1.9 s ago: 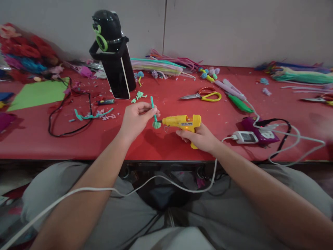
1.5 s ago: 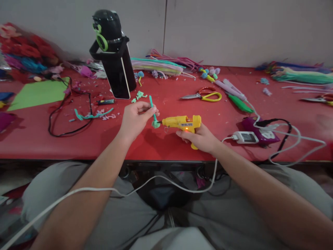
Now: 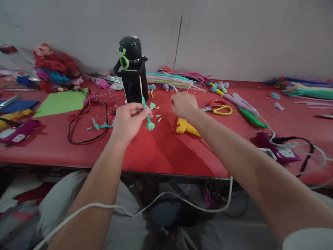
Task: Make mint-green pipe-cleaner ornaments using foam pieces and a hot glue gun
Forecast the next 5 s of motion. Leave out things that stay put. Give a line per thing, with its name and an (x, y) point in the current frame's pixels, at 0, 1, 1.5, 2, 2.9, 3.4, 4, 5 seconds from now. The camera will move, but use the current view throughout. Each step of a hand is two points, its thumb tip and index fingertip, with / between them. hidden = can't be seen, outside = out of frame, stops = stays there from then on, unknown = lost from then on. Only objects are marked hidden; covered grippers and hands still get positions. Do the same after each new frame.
mint-green pipe-cleaner ornament: (149, 121) (163, 127) (176, 135) (176, 135) (181, 139) (182, 140) (181, 139) (184, 137)
small mint-green foam piece: hidden hidden hidden (192, 133) (187, 135) (185, 139) (184, 140) hidden
left hand: (151, 109)/(150, 110) (168, 116)/(166, 117) (183, 124)/(178, 124) (182, 124)/(177, 124) (189, 128)/(181, 128) (191, 129)/(183, 129) (190, 127)/(181, 129) (187, 127)/(184, 127)
right hand: (174, 104)/(170, 104) (181, 116)/(179, 116) (195, 131)/(195, 131) (194, 135)/(194, 134) (189, 137)/(187, 137) (186, 139)/(185, 140) (187, 141)/(182, 144) (186, 139)/(196, 139)

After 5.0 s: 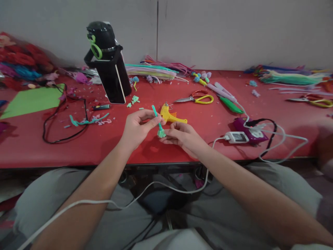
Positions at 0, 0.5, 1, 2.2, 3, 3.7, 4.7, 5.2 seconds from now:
mint-green pipe-cleaner ornament: (161, 128) (162, 130) (162, 131) (162, 131) (156, 127) (144, 120) stops
yellow hot glue gun: (166, 115) (166, 115) (166, 115) (166, 115) (167, 117) (174, 113) (175, 127) (175, 127)
left hand: (163, 118)/(160, 119) (167, 120)/(162, 121) (168, 122)/(163, 122) (165, 120)/(161, 122) (161, 116)/(158, 116) (148, 109)/(146, 109) (149, 111)/(148, 112) (148, 111)/(148, 112)
right hand: (162, 130)/(174, 130) (162, 134)/(174, 130) (163, 135)/(175, 131) (161, 135)/(168, 131) (180, 119)/(186, 129) (169, 121)/(172, 124) (163, 133)/(168, 137) (163, 133)/(167, 136)

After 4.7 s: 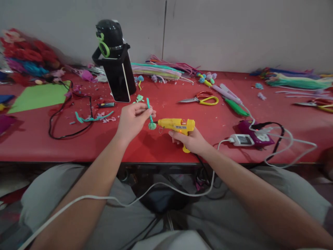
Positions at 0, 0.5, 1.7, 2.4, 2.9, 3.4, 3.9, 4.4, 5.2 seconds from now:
mint-green pipe-cleaner ornament: (151, 121) (151, 121) (139, 115) (126, 114) (148, 120) (164, 129) (165, 132) stops
yellow hot glue gun: (181, 126) (180, 126) (193, 109) stops
small mint-green foam piece: hidden hidden hidden hidden hidden (176, 126) (173, 130) (170, 132) (167, 135)
left hand: (154, 110)/(153, 111) (154, 110)/(153, 111) (141, 103)/(139, 104) (129, 102)/(127, 105) (152, 105)/(149, 108) (169, 118)/(166, 118) (171, 119)/(167, 120) stops
right hand: (168, 132)/(173, 136) (167, 133)/(172, 135) (184, 112)/(195, 105) (141, 102)/(141, 102) (160, 119)/(160, 121) (178, 124)/(177, 125) (175, 130)/(172, 131) (174, 132)/(171, 134) (171, 135)/(167, 137)

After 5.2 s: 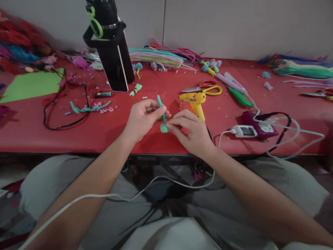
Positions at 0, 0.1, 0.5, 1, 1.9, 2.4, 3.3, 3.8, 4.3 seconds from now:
mint-green pipe-cleaner ornament: (164, 122) (164, 121) (165, 120) (165, 120) (165, 120) (165, 119) (167, 121) (163, 119) (156, 114)
left hand: (170, 108)/(165, 110) (170, 107)/(164, 109) (172, 105)/(165, 107) (172, 107)/(166, 108) (172, 107)/(164, 109) (171, 105)/(162, 107) (172, 108)/(165, 109) (170, 107)/(166, 106) (157, 103)/(153, 85)
right hand: (170, 125)/(166, 127) (171, 125)/(167, 128) (168, 121)/(176, 125) (169, 125)/(169, 127) (170, 122)/(173, 127) (172, 122)/(176, 123) (169, 123)/(171, 125) (179, 119)/(179, 123) (188, 107)/(195, 108)

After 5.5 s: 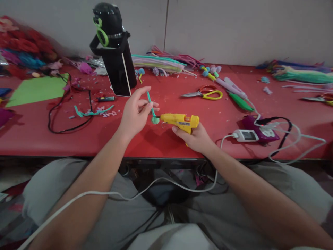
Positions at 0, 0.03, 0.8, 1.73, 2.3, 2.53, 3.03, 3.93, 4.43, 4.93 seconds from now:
mint-green pipe-cleaner ornament: (154, 115) (154, 115) (154, 115) (138, 109) (124, 107) (122, 108) (125, 108) (146, 115) (164, 125) (165, 126)
yellow hot glue gun: (184, 122) (184, 122) (183, 123) (194, 111) (200, 104) stops
small mint-green foam piece: hidden hidden hidden hidden hidden hidden (135, 98) (153, 104) (172, 112) (171, 113)
left hand: (155, 105)/(153, 89) (155, 105)/(153, 89) (155, 104)/(153, 90) (136, 98)/(133, 86) (123, 96)/(121, 81) (120, 96)/(118, 82) (123, 97)/(121, 83) (148, 102)/(148, 89) (169, 113)/(166, 100) (169, 112)/(164, 102)

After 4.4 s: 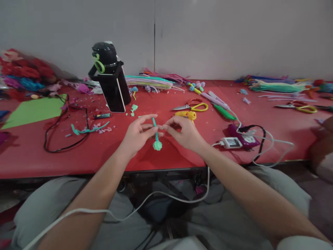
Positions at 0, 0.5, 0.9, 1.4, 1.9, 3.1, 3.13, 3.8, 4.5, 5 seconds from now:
mint-green pipe-cleaner ornament: (157, 139) (158, 139) (154, 136) (154, 137) (152, 132) (152, 132) (152, 132) (152, 134) (151, 132) (147, 131)
small mint-green foam piece: (163, 126) (163, 128) (158, 136) (156, 139) hidden hidden hidden hidden hidden hidden
left hand: (160, 128)/(158, 117) (161, 128)/(156, 118) (156, 125)/(151, 114) (155, 125)/(151, 115) (153, 121)/(148, 110) (153, 121)/(149, 110) (153, 122)/(149, 111) (155, 122)/(149, 113) (152, 122)/(146, 112) (146, 120)/(147, 109)
right hand: (165, 127)/(165, 130) (166, 129)/(166, 132) (161, 136)/(161, 140) (158, 139)/(156, 143) (161, 131)/(163, 134) (160, 138)/(157, 139) (160, 138)/(157, 139) (160, 139)/(156, 143) (160, 140)/(156, 143) (194, 122)/(201, 122)

